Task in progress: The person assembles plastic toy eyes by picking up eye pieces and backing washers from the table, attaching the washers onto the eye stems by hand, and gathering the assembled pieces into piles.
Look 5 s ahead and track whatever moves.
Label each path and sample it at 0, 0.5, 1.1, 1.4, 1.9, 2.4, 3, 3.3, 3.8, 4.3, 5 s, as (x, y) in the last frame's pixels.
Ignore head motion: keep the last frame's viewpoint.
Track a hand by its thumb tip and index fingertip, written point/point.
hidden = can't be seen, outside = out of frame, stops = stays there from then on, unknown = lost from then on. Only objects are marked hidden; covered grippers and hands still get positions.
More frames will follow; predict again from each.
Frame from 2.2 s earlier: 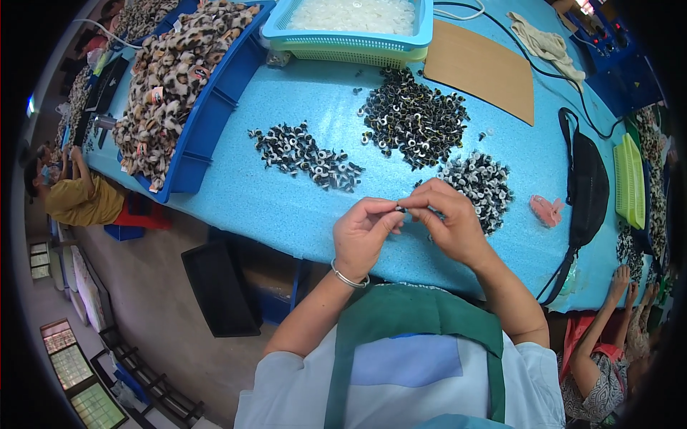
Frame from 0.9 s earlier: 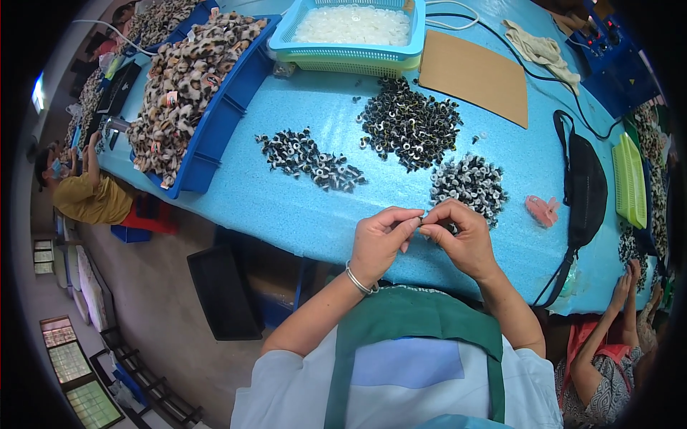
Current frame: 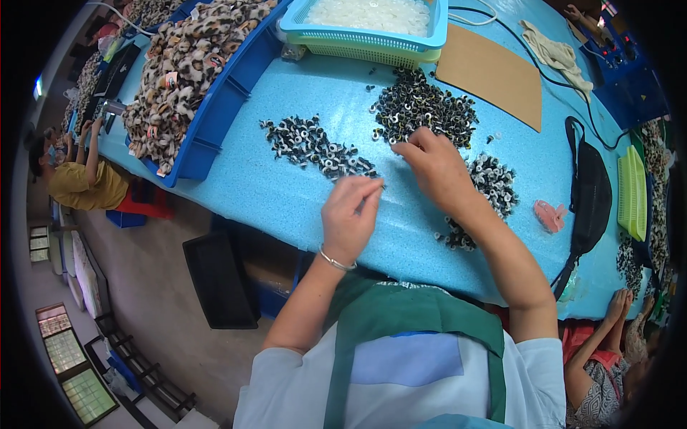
black plastic toy eye: (394, 146) (437, 173) (432, 227) (434, 229) (429, 221) (416, 206) hidden hidden hidden hidden hidden
black plastic toy eye: (489, 138) (489, 138) (489, 138) (489, 138) (489, 138) (489, 138) (483, 137) (489, 170) (444, 223) (441, 217) hidden
translucent backing washer: hidden hidden (432, 218) (430, 213) (427, 217) (414, 202) hidden hidden hidden hidden hidden
left hand: (376, 189)/(381, 176) (433, 237)/(441, 231) (427, 218)/(431, 210) (425, 218)/(429, 210) (422, 220)/(427, 212) (406, 209)/(409, 200) (415, 189)/(421, 183) (440, 214)/(441, 208) (418, 210)/(420, 203) (427, 217)/(429, 212) (423, 211)/(421, 204)
right hand: (409, 161)/(406, 154) (442, 181)/(443, 173) (437, 235)/(441, 228) (438, 234)/(439, 227) (433, 230)/(434, 224) (434, 198)/(433, 195) (484, 138)/(486, 135) (491, 179)/(487, 168) (441, 230)/(444, 219) (439, 224)/(441, 209) (432, 215)/(433, 202)

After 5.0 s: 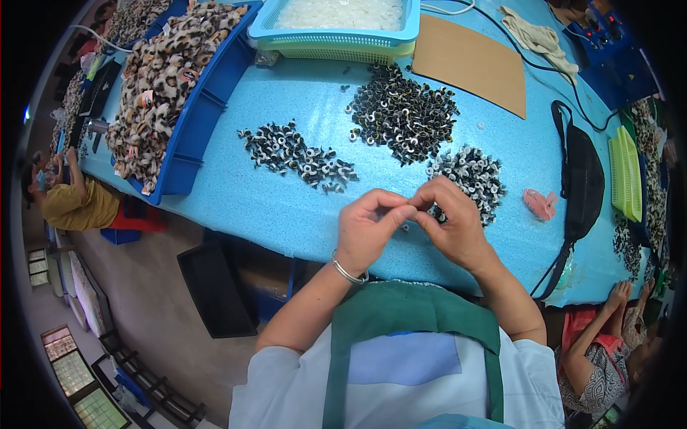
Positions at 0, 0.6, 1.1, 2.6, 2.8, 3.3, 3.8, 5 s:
black plastic toy eye: hidden (405, 157) (416, 209) (398, 217) hidden hidden hidden hidden
black plastic toy eye: hidden hidden hidden (410, 169) (411, 170) (426, 175) (433, 219) (405, 208)
left hand: (408, 209)/(407, 203) (405, 227)/(398, 222) (401, 214)/(396, 211) (392, 218)/(387, 212) (355, 196)/(352, 192) (407, 206)/(403, 201) (412, 211)/(411, 206) (399, 212)/(400, 204)
right hand: (418, 212)/(418, 199) (407, 162)/(418, 156) (423, 211)/(418, 198) (405, 220)/(401, 208) (419, 180)/(418, 167) (434, 181)/(434, 172) (438, 225)/(439, 216) (411, 215)/(408, 200)

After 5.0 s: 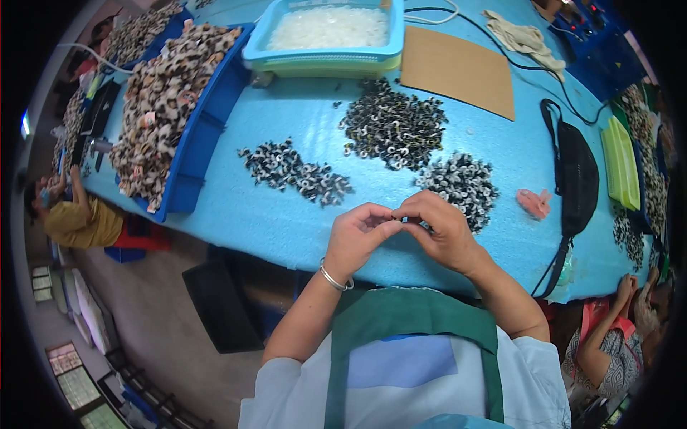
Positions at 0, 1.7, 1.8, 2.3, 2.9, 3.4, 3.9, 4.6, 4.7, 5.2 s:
black plastic toy eye: hidden hidden hidden hidden hidden hidden hidden (408, 205) (404, 208) (409, 232)
translucent backing washer: hidden hidden hidden hidden hidden hidden (373, 164) (402, 197) (398, 202) (404, 231)
left hand: (393, 222)/(394, 214) (401, 222)/(402, 218) (396, 222)/(398, 218) (330, 195)/(332, 193) (412, 188)/(407, 185) (406, 186)/(405, 181) (384, 182)/(388, 173) (402, 197)/(395, 176) (398, 205)/(394, 178) (401, 232)/(404, 201)
right hand: (405, 224)/(400, 210) (410, 230)/(413, 218) (405, 229)/(409, 217) (431, 173)/(428, 160) (418, 168)/(416, 164) (425, 182)/(417, 169) (399, 177)/(398, 168) (417, 214)/(416, 206) (414, 215)/(411, 207) (410, 236)/(412, 225)

